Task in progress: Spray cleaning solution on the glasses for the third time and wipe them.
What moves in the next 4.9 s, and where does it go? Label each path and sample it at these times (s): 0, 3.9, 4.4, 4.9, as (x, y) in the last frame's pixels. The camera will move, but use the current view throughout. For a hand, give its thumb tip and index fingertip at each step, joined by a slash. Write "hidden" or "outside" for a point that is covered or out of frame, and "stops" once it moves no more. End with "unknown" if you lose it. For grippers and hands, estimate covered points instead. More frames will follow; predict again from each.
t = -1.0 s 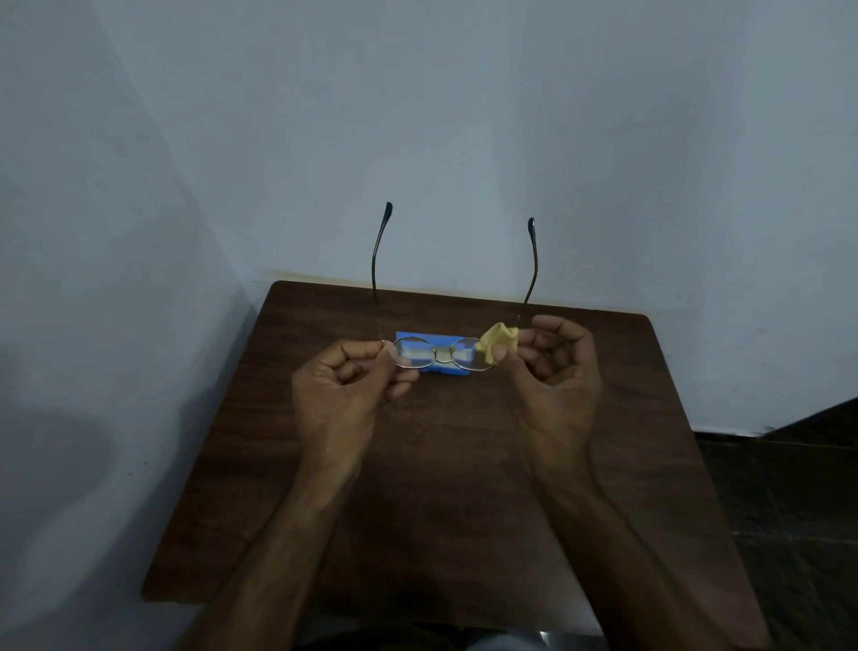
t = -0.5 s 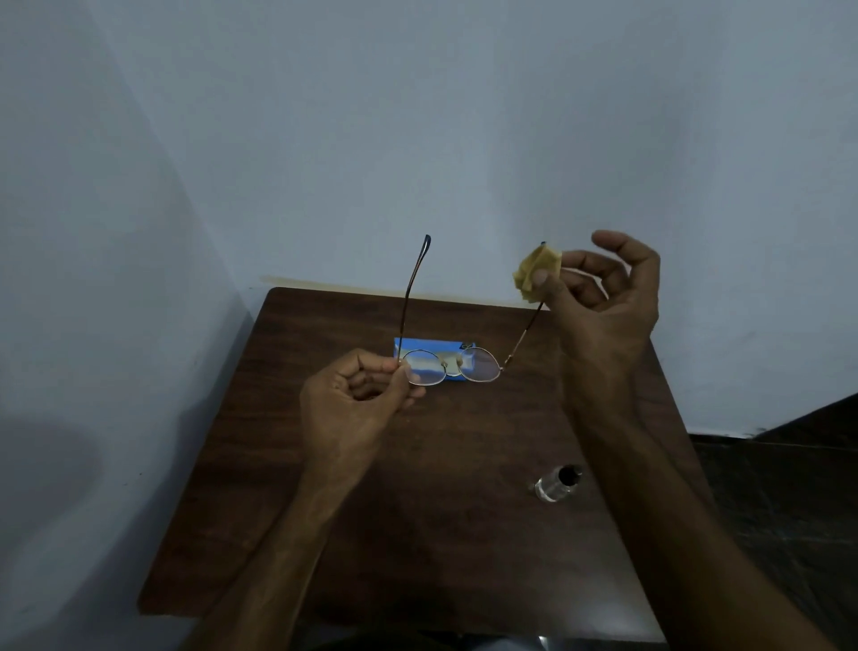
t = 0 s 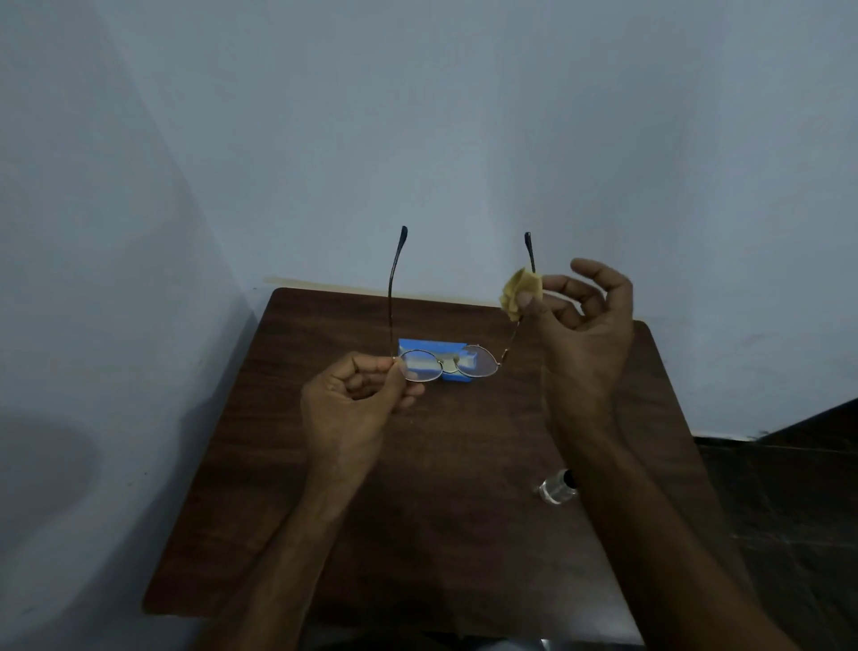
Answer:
wire-frame glasses: (449, 361) hidden hidden (417, 383)
yellow cleaning cloth: (521, 293) (392, 391) (411, 289) (469, 301)
right hand: (524, 298)/(574, 267) (391, 386)/(440, 315) (416, 278)/(478, 248) (484, 299)/(499, 281)

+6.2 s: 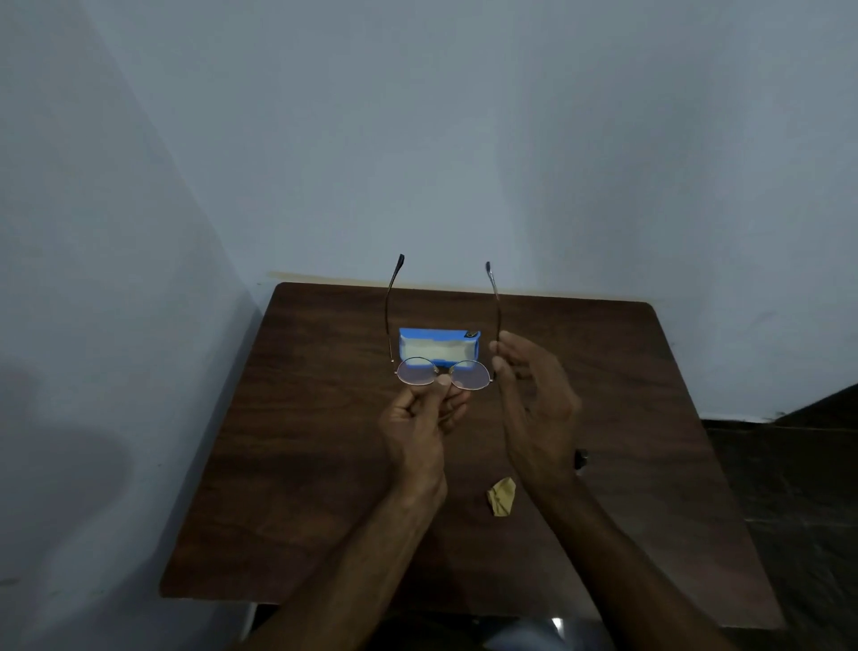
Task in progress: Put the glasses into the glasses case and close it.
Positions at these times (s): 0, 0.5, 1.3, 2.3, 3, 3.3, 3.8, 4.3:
wire-frame glasses: (444, 372) (442, 364) (429, 373) (441, 383) (467, 368) (467, 358) (451, 333) (436, 344)
left hand: (445, 383)/(449, 380) (444, 375)/(449, 375) (431, 385)/(434, 379) (432, 390)/(440, 394) (408, 356)/(411, 344) (411, 354)/(412, 329) (417, 354)/(413, 314) (418, 355)/(414, 315)
right hand: (500, 361)/(510, 336) (475, 380)/(456, 362) (489, 341)/(463, 312) (478, 390)/(474, 376) (489, 371)/(491, 370) (489, 359)/(489, 359) (474, 334)/(473, 334) (460, 338)/(462, 341)

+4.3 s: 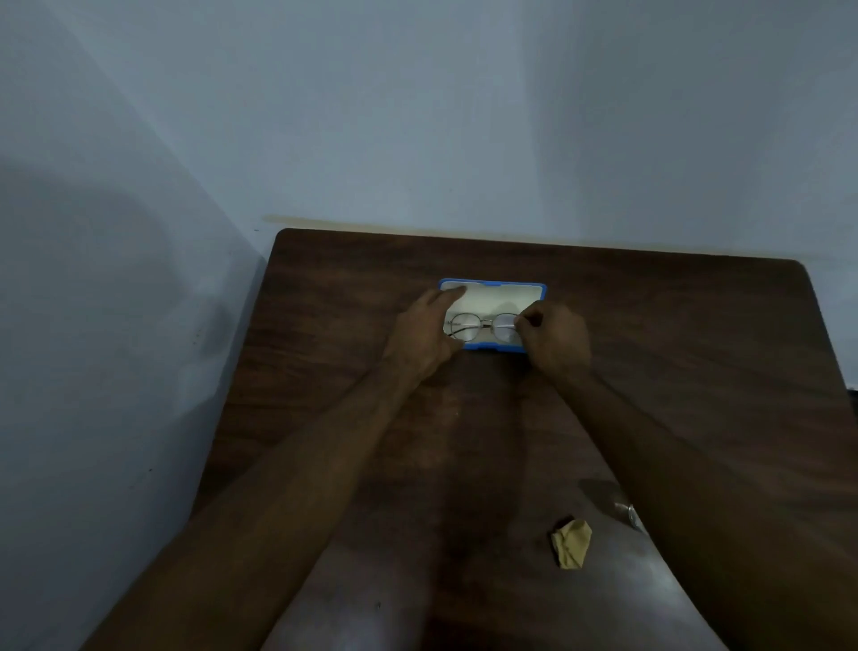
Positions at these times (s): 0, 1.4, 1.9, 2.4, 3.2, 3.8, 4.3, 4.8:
yellow cleaning cloth: (571, 544) (571, 544) (570, 544) (572, 551) (525, 468) (493, 330) (485, 328) (485, 330)
left hand: (463, 341)/(457, 285) (475, 392)/(474, 356) (517, 510)/(520, 472) (540, 519)/(542, 499) (512, 458)/(520, 453) (472, 330)/(469, 323) (467, 332)/(459, 328) (466, 337)/(463, 334)
right hand: (521, 319)/(523, 321) (525, 385)/(533, 365) (571, 555)/(585, 538) (576, 566)/(590, 559) (542, 488)/(544, 463) (515, 341)/(519, 330) (511, 329)/(517, 315) (509, 333)/(514, 330)

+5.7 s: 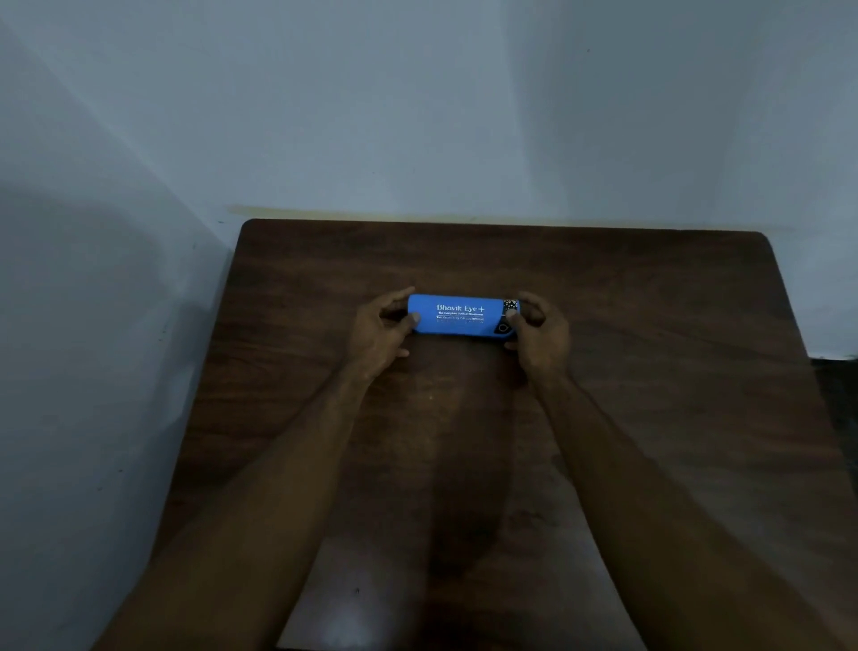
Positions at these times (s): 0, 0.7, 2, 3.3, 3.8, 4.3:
blue glasses case: (464, 315) (460, 296) (446, 244) stops
clear bottle with black cap: (641, 492) (641, 492) (641, 492) (604, 393) (539, 249) (527, 233)
left hand: (417, 313)/(412, 284) (413, 299)/(402, 269) (455, 376)/(440, 334) (476, 422)/(453, 370) stops
right hand: (512, 313)/(521, 297) (511, 297)/(517, 286) (471, 340)/(491, 306) (582, 401)/(617, 383) (532, 273)/(549, 252) (521, 260)/(545, 225)

